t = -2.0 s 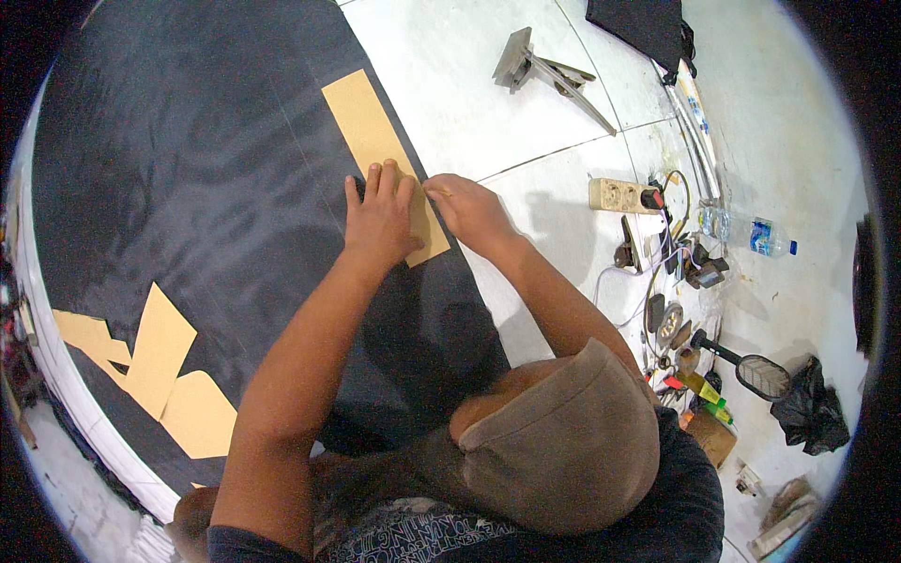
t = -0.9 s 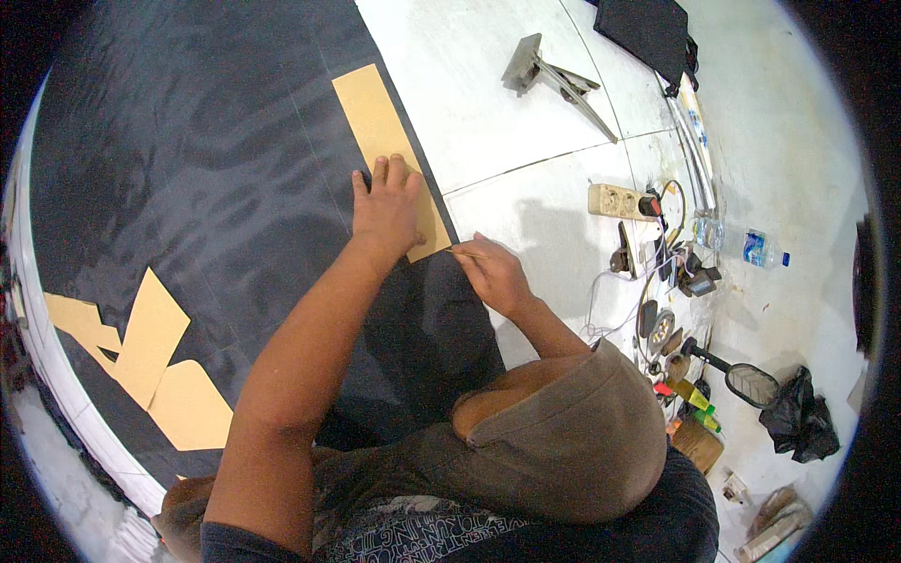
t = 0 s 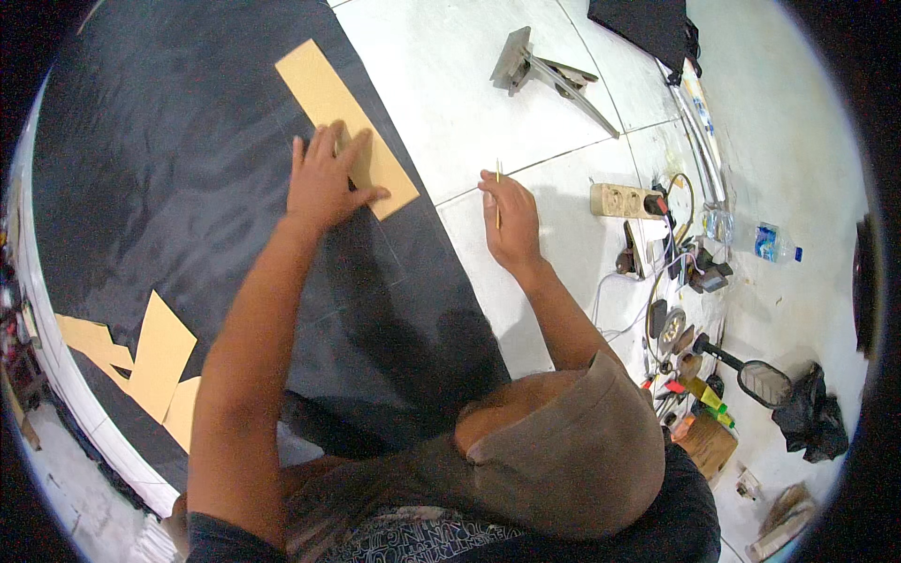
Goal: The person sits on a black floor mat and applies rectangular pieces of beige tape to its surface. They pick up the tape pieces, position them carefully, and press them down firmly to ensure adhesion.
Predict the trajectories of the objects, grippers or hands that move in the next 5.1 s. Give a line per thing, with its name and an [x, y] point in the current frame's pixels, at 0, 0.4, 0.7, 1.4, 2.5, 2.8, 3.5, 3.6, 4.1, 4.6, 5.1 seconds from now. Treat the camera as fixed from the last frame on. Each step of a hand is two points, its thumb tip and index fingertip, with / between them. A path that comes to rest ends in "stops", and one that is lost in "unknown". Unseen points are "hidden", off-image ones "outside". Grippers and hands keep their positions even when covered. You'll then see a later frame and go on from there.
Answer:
beige rectangular cardboard strip: [348, 127] [332, 54] [314, 32] [314, 32] [310, 24] stops
thin marking pen: [498, 193] [492, 169] [483, 168] [504, 38] [365, 65] [381, 46] stops
left hand: [381, 195]/[364, 126] [352, 116]/[325, 61] [291, 74]/[276, 38] [254, 100]/[247, 74] [311, 69]/[297, 29] [310, 69]/[295, 28] [310, 68]/[295, 27] [310, 68]/[296, 27] [313, 71]/[298, 29] [314, 70]/[299, 28] [313, 59]/[297, 28]
right hand: [488, 195]/[483, 181] [482, 177]/[477, 161] [474, 180]/[469, 163] [498, 62]/[496, 51] [361, 84]/[349, 71] [363, 69]/[365, 48] [361, 80]/[362, 58] stops

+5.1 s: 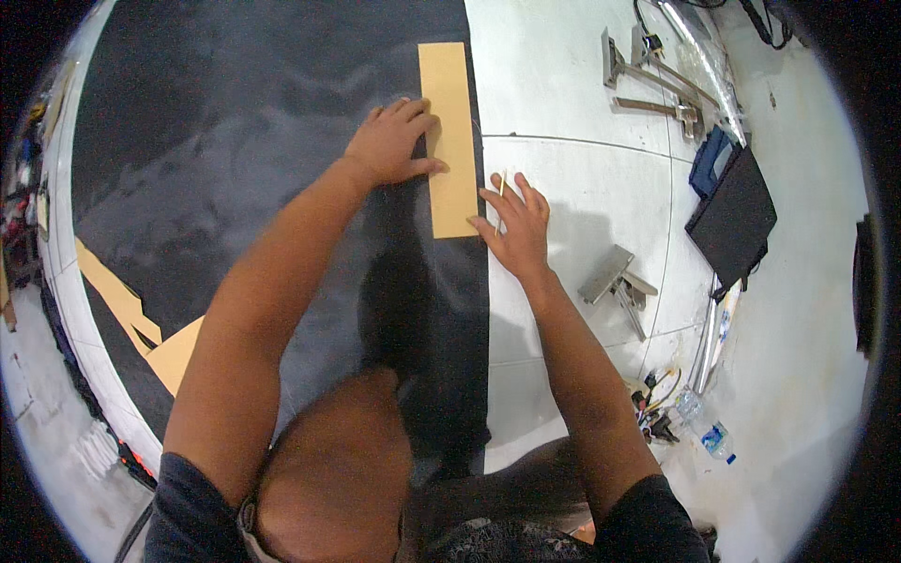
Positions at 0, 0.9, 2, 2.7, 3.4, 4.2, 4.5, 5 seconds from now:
thin marking pen: [501, 200] [499, 202] [505, 201] [475, 153] [441, 160] [444, 56] [441, 59] [448, 46]
left hand: [436, 170]/[430, 116] [427, 179]/[430, 116] [466, 191]/[460, 159] [473, 212]/[464, 173] [481, 221]/[479, 185] [477, 170]/[471, 151] [475, 157]/[472, 132] [465, 142]/[462, 108]
right hand: [473, 220]/[484, 191] [471, 221]/[482, 193] [483, 227]/[490, 198] [460, 149]/[455, 146] [441, 157]/[442, 152] [434, 62]/[437, 62] [434, 61]/[438, 61] [438, 47]/[440, 48]

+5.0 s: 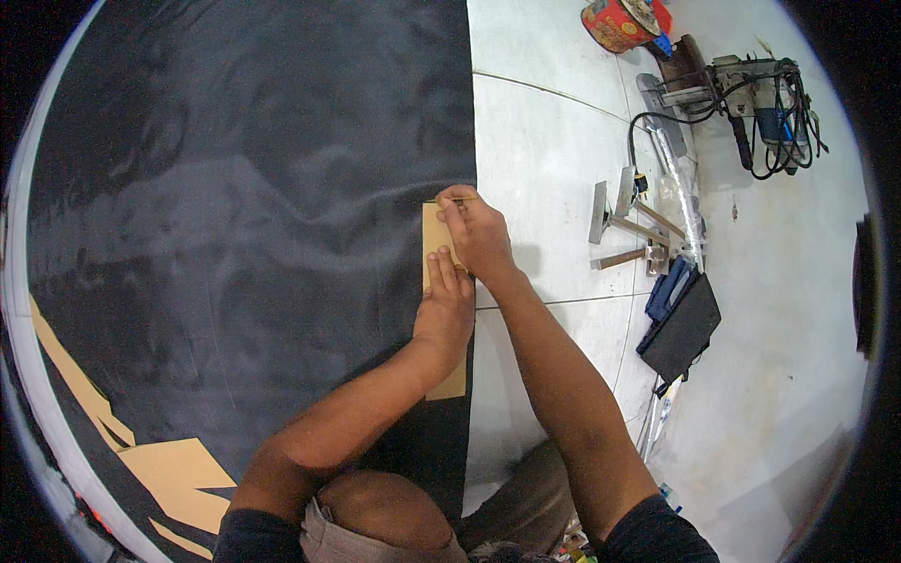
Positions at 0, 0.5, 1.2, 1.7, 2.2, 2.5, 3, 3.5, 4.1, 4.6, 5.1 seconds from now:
beige rectangular cardboard strip: [445, 296] [442, 298] [440, 297] [441, 298] [438, 300] [439, 300] [437, 300] [438, 299] [444, 182] stops
thin marking pen: [453, 200] [487, 208] [483, 211] [474, 306] [469, 372] [467, 380] [462, 389] [474, 268] [586, 396] [622, 335] [593, 231]
left hand: [455, 299]/[455, 262] [448, 301]/[449, 262] [449, 303]/[449, 259] [445, 303]/[448, 256] [441, 329]/[450, 254] [441, 324]/[451, 254] [443, 329]/[450, 254] [438, 326]/[449, 254] [365, 179]/[348, 147] [336, 200]/[316, 171] [355, 211]/[326, 154]
right hand: [444, 202]/[443, 199] [478, 207]/[478, 202] [477, 213]/[477, 205] [470, 319]/[469, 303] [464, 385]/[462, 375] [465, 395]/[460, 383] [465, 401]/[459, 390] [481, 281]/[477, 266] [555, 410]/[577, 398] [623, 343]/[625, 329] [589, 262]/[586, 245]

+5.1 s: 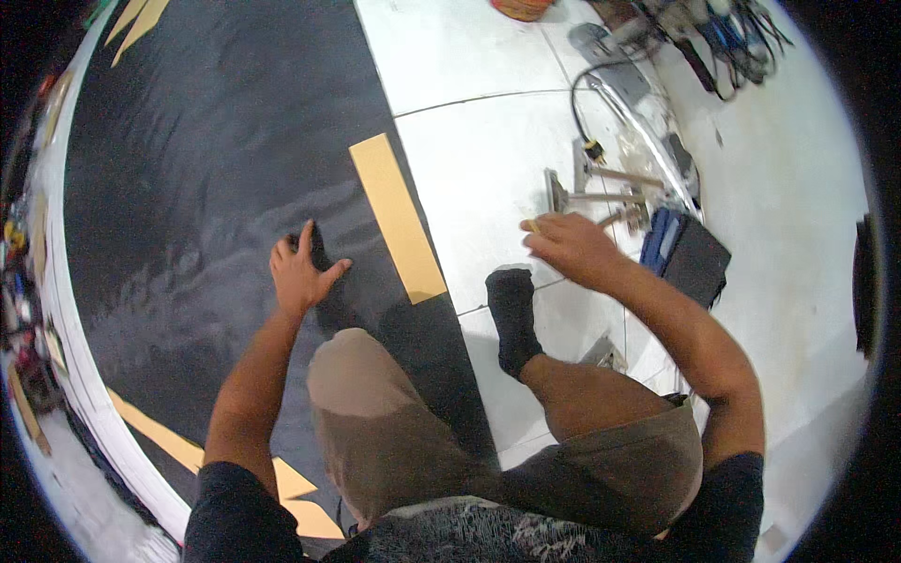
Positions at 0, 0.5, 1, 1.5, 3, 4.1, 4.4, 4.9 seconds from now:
beige rectangular cardboard strip: [398, 218] [390, 186] [382, 165] stops
thin marking pen: [532, 227] [412, 184] [402, 156] [400, 153] stops
left hand: [342, 264]/[305, 228] [345, 283]/[311, 230] [343, 274]/[311, 227] [472, 267]/[421, 245] [458, 271]/[412, 239] [452, 251]/[413, 227] [442, 231]/[412, 211] [438, 223]/[414, 204]
right hand: [536, 256]/[527, 242] [415, 231]/[396, 207] [408, 204]/[390, 180] [405, 196]/[388, 172] [401, 195]/[387, 171] [402, 188]/[387, 171] [402, 187]/[388, 171] [398, 168]/[379, 154]

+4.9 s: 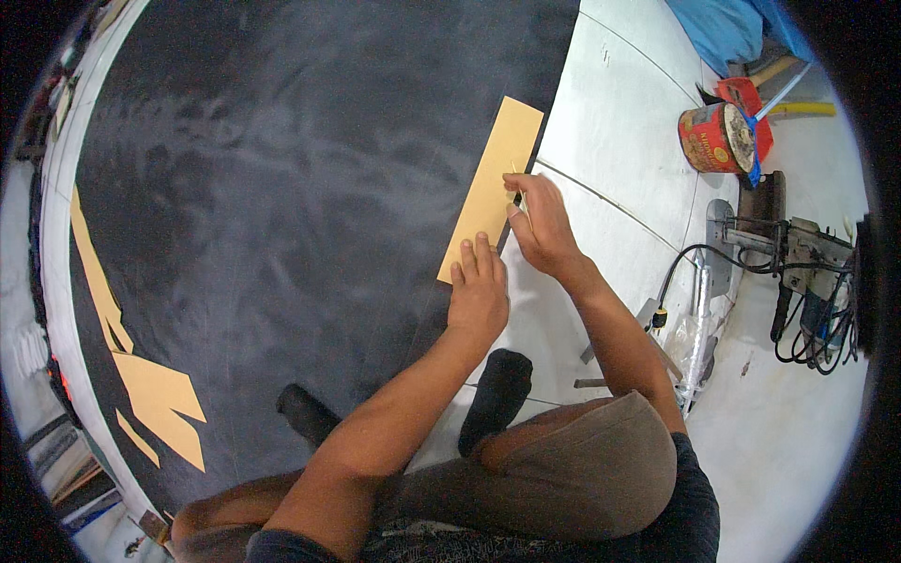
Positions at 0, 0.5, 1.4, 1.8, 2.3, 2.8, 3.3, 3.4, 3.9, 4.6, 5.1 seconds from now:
thin marking pen: [518, 196] [456, 261] [482, 188] [491, 150] [512, 112] [521, 91] [521, 92] [527, 93] [540, 106] [553, 112] [508, 211]
left hand: [498, 283]/[490, 249] [502, 293]/[492, 262] [494, 250]/[490, 236] [501, 222]/[496, 204] [503, 195]/[502, 180] [508, 179]/[510, 160] [491, 190]/[509, 143] [491, 194]/[509, 145] [497, 184]/[518, 141] [478, 215]/[519, 139] [480, 214]/[519, 137]
right hand: [510, 213]/[503, 184] [449, 270]/[445, 263] [482, 186]/[479, 181] [493, 152]/[491, 147] [508, 114]/[508, 115] [516, 94]/[516, 95] [516, 92]/[515, 92] [520, 94]/[517, 94] [539, 109]/[537, 108] [550, 114]/[549, 112] [511, 212]/[513, 204]

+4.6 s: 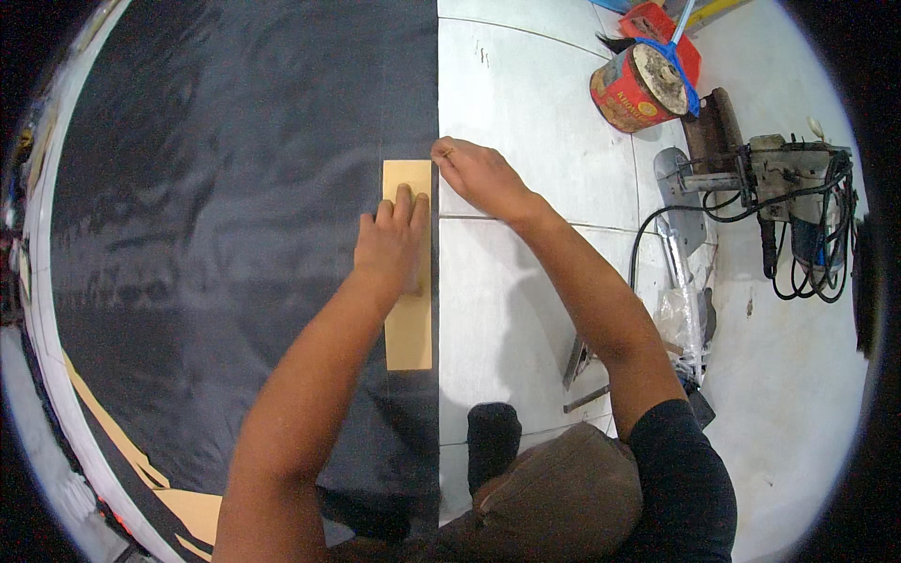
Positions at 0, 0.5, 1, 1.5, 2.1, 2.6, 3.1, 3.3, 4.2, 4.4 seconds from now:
beige rectangular cardboard strip: [408, 263] [408, 263] [409, 264] [409, 264] [408, 264] [405, 264] [402, 265] [390, 237] [376, 159] [381, 159]
thin marking pen: [442, 153] [434, 276] [431, 335] [433, 360] [439, 357] [430, 264] [466, 145] [496, 155] [498, 150] [500, 176]
left hand: [409, 288]/[420, 196] [410, 288]/[418, 194] [409, 285]/[422, 190] [410, 287]/[423, 192] [410, 287]/[419, 196] [407, 287]/[417, 198] [405, 296]/[417, 200] [392, 263]/[397, 171] [305, 212]/[308, 170] [368, 188]/[369, 134]
right hand: [438, 159]/[439, 154] [437, 276]/[438, 265] [435, 336]/[434, 329] [437, 366]/[437, 359] [439, 365]/[439, 358] [429, 270]/[438, 265] [468, 152]/[464, 146] [484, 154]/[484, 146] [489, 176]/[494, 168] [488, 187]/[495, 178]

